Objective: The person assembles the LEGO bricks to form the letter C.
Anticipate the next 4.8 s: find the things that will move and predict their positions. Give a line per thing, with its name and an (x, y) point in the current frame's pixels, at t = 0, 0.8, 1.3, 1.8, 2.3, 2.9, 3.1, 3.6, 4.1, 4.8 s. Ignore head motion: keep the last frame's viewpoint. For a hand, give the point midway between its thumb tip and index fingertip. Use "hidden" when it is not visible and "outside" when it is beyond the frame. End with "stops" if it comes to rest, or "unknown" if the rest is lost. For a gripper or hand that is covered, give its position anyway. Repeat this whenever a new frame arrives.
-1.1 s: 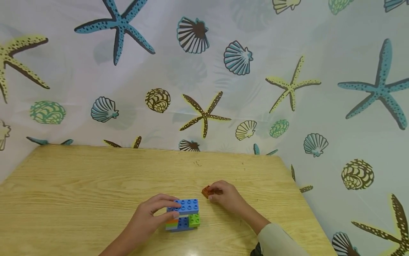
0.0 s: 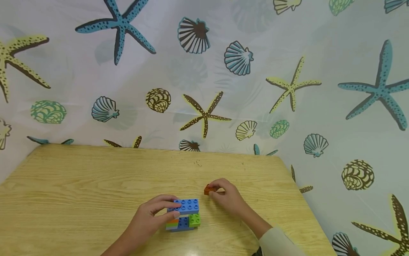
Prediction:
small red-orange LEGO brick: (209, 190) (201, 211) stops
left hand: (173, 200) (173, 199) (173, 200) (173, 200) (173, 200) (173, 201) (174, 201) (174, 201) (172, 198) (164, 202)
right hand: (198, 184) (190, 204) (189, 204) (189, 204) (189, 202) (189, 200) (189, 201) stops

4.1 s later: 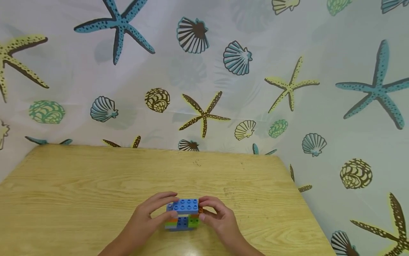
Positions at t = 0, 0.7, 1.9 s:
left hand: (171, 198) (163, 201) (166, 195)
right hand: (189, 202) (189, 203) (187, 193)

